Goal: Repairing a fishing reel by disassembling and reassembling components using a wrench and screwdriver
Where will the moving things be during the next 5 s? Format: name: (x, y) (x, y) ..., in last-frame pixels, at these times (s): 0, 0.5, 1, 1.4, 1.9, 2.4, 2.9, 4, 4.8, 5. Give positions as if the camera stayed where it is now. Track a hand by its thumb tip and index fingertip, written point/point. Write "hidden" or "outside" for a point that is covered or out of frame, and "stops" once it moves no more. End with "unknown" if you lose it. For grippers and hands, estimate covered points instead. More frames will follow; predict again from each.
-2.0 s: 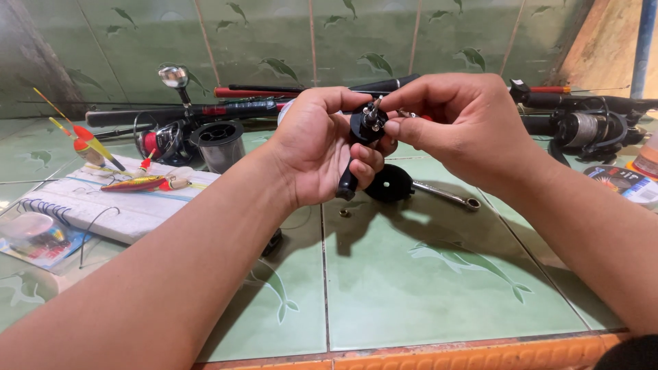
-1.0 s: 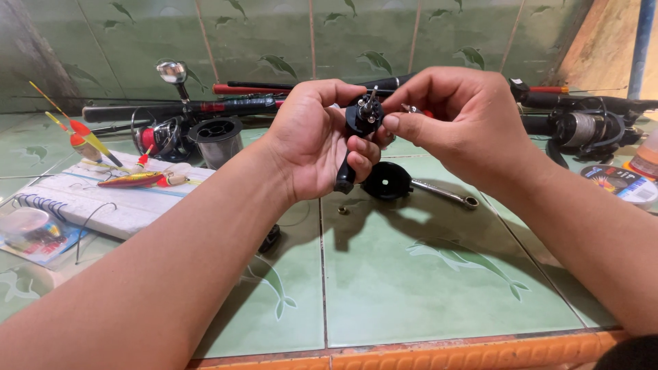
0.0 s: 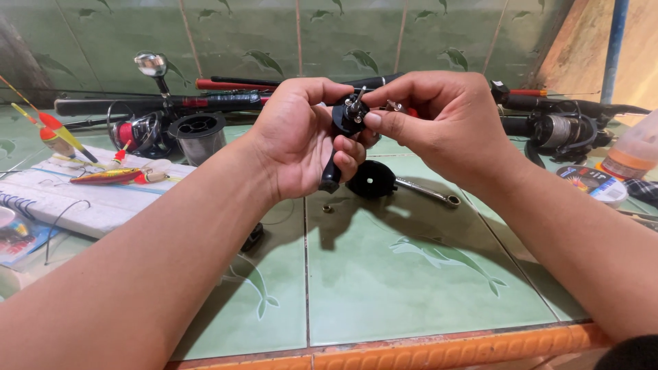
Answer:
black fishing reel body: (345, 127) (351, 129) (350, 129) (349, 127) (349, 125) (347, 122) (331, 110) (333, 111) (337, 119) (344, 122)
red-handled screwdriver: (403, 109) (401, 106) (404, 110) (399, 104) (405, 108) (405, 103) (382, 99) (378, 111) (417, 108) (415, 112)
left hand: (344, 91)/(371, 115) (349, 92)/(372, 117) (350, 94)/(373, 117) (348, 90)/(373, 116) (345, 87)/(372, 111) (342, 85)/(369, 108) (315, 73)/(346, 90) (322, 67)/(346, 92) (335, 64)/(354, 93) (341, 70)/(360, 106)
right hand: (376, 125)/(366, 107) (388, 120)/(374, 109) (378, 128)/(377, 113) (387, 117)/(373, 108) (383, 119)/(373, 107) (388, 117)/(374, 100) (378, 116)/(359, 89) (381, 119)/(370, 110) (383, 111)/(380, 129) (385, 118)/(387, 134)

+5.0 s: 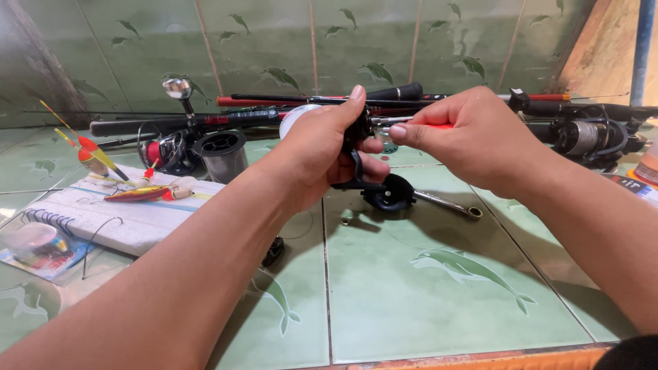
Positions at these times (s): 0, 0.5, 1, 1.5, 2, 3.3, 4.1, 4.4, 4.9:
red-handled screwdriver: (428, 126) (416, 132) (420, 111) (417, 106) (410, 105) (407, 101) (409, 99) (410, 94) (412, 93)
left hand: (354, 90)/(373, 123) (353, 97)/(365, 129) (342, 99)/(359, 129) (341, 104)/(359, 130) (341, 110)/(365, 134) (337, 110)/(356, 130) (334, 101)/(356, 130) (335, 102)/(358, 127) (339, 104)/(370, 129)
right hand: (398, 133)/(401, 148) (401, 146)/(402, 140) (405, 107)/(422, 91) (408, 110)/(431, 83) (430, 85)/(435, 68) (436, 84)/(434, 61) (431, 80)/(433, 61) (437, 73)/(438, 46) (440, 69)/(440, 50)

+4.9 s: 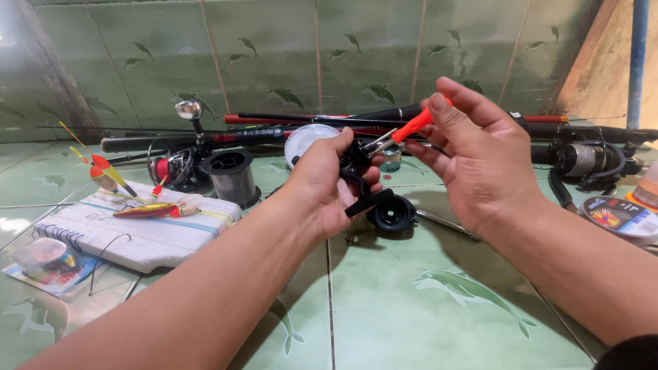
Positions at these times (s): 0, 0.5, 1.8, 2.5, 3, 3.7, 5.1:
black fishing reel body: (356, 164) (352, 164) (350, 162) (343, 156) (337, 155) (337, 153) (328, 148)
red-handled screwdriver: (415, 123) (411, 128) (410, 124) (425, 130) (434, 185) (406, 205) (403, 197)
black cup-shaped reel rotor: (392, 214) (392, 214) (392, 214) (392, 214) (392, 214) (366, 221) (368, 226)
left hand: (345, 129)/(374, 155) (339, 129)/(367, 149) (336, 129)/(364, 149) (326, 122)/(356, 142) (322, 123)/(346, 135) (323, 121)/(350, 139) (307, 116)/(337, 132)
right hand: (442, 103)/(442, 83) (439, 107)/(440, 94) (439, 117)/(439, 94) (450, 112)/(450, 93) (432, 201)/(419, 210) (393, 233)/(382, 227) (369, 211)/(364, 214)

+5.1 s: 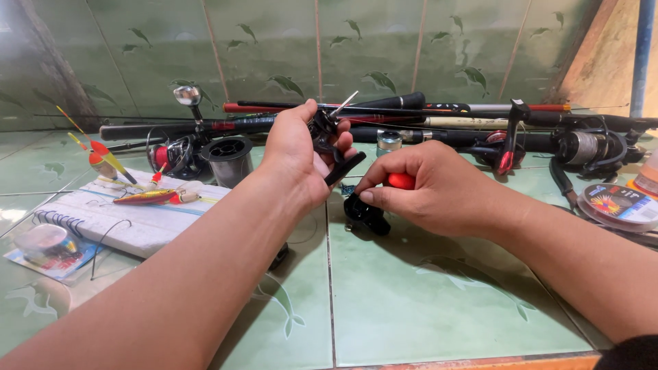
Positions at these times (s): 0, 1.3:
black fishing reel body: (326, 134) (342, 133)
red-handled screwdriver: (401, 181) (443, 150)
black cup-shaped reel rotor: (366, 212) (379, 205)
left hand: (304, 101)/(335, 118) (336, 93)/(349, 114)
right hand: (367, 195)/(361, 199) (437, 131)/(420, 94)

